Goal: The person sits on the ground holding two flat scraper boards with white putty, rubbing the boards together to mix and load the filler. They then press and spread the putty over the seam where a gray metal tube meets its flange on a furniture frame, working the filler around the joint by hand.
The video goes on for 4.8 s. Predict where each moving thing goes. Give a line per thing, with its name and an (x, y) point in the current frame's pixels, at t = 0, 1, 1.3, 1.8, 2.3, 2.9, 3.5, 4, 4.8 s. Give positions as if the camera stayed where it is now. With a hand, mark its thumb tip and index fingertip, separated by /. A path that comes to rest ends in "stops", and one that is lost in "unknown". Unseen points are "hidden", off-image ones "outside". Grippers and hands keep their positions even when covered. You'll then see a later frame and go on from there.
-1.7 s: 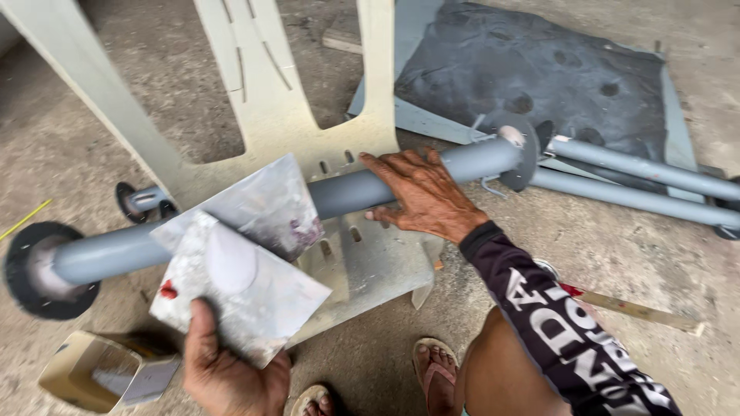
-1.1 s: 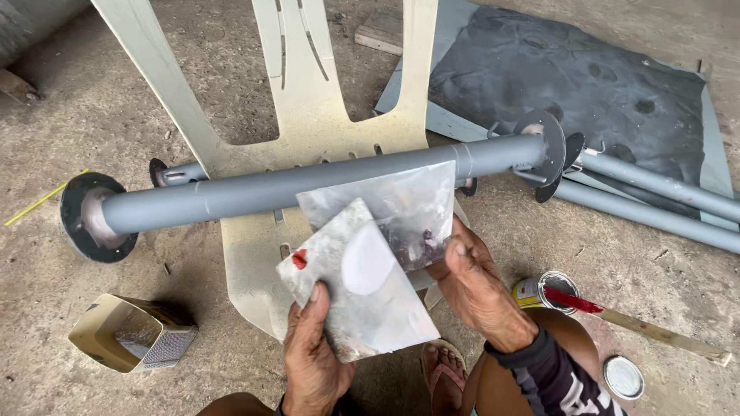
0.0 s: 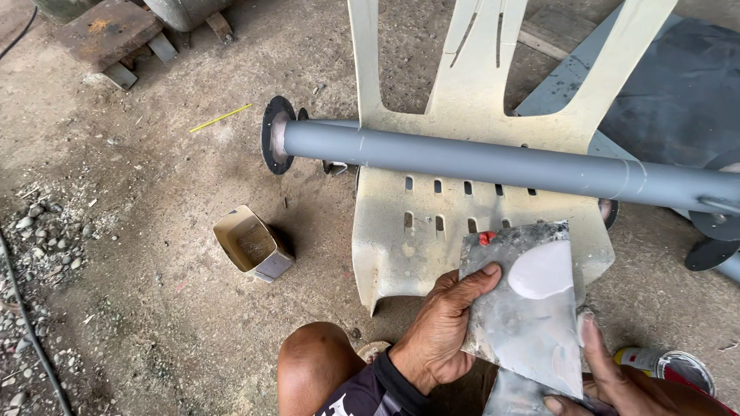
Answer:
metal board with white putty and red dab: (523, 303) (493, 291) (462, 260) (454, 267) (463, 278) (482, 278) (460, 275) (471, 291) (448, 285)
smeared gray metal scraper: (526, 395) (504, 415) (596, 379) (630, 344) (561, 337) (558, 376) (609, 361) (523, 396) (534, 322)
left hand: (493, 268)/(515, 270) (450, 258)/(488, 254) (423, 251)/(454, 243) (435, 291)/(450, 283) (452, 310)/(458, 303) (450, 282)/(466, 264) (429, 294)/(444, 271) (443, 300)/(466, 281) (457, 306)/(469, 289)
right hand: (570, 369)/(641, 319) (568, 398)/(571, 345) (631, 351)/(627, 342) (612, 380)/(622, 352) (521, 364)/(522, 337) (556, 411)/(569, 397) (598, 377)/(607, 348) (520, 382)/(518, 343) (556, 318)/(571, 306)

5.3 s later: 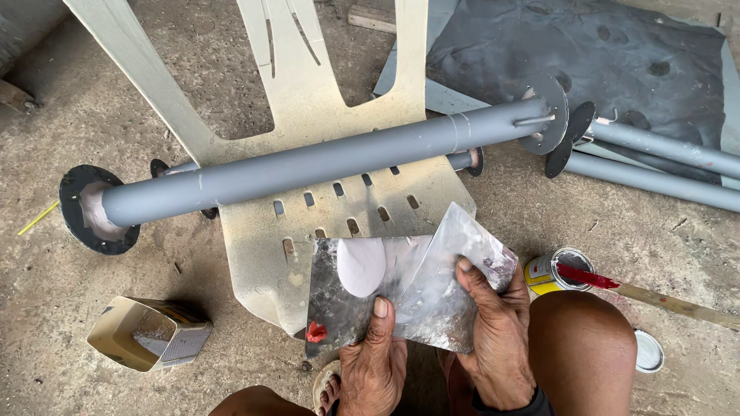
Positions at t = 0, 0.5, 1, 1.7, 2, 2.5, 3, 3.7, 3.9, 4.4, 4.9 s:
metal board with white putty and red dab: (363, 289) (359, 278) (381, 283) (372, 277) (377, 296) (366, 292) (375, 306) (305, 266) (306, 271) (317, 275) (352, 287)
smeared gray metal scraper: (453, 277) (461, 253) (473, 247) (450, 354) (480, 350) (511, 332) (482, 330) (463, 305) (459, 288) (443, 330) (476, 346)
left hand: (380, 305)/(385, 282) (382, 301)/(381, 268) (403, 312)/(409, 291) (370, 304)/(375, 274) (373, 328)/(379, 301) (362, 329)/(360, 290) (379, 335)/(382, 310) (313, 293)/(295, 260) (314, 302)/(300, 278) (325, 311)/(315, 282) (355, 320)/(343, 283)
right hand: (465, 268)/(478, 252) (469, 248)/(482, 227) (483, 241)/(497, 223) outside/(448, 370) (457, 382)/(451, 361) (502, 342)/(501, 321) (460, 366)/(452, 356) (463, 308)/(468, 292) (446, 296)/(457, 279) (440, 342)/(435, 320) (488, 305)/(476, 292)

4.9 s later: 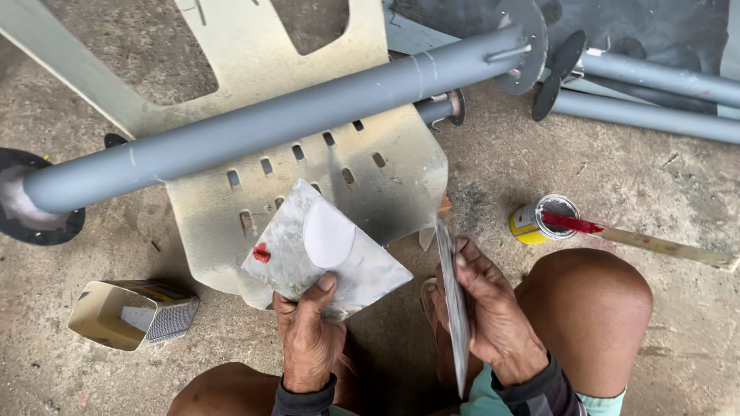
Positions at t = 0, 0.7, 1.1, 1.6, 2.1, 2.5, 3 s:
metal board with white putty and red dab: (324, 254) (369, 273) (355, 264) (352, 262) (354, 263) (366, 259) (353, 281)
smeared gray metal scraper: (452, 303) (470, 294) (450, 336) (484, 275) (464, 279) (457, 330) (470, 271)
left hand: (328, 287)/(315, 251) (357, 302)/(358, 267) (343, 290)/(343, 257) (350, 289)/(352, 266) (361, 291)/(366, 275) (357, 283)/(358, 266) (346, 307)/(344, 267)
right hand: (463, 262)/(452, 250) (472, 268)/(440, 238) (449, 309)/(439, 285) (470, 298)/(473, 278) (445, 330)/(436, 310) (466, 381)/(456, 344) (483, 317)/(448, 295)

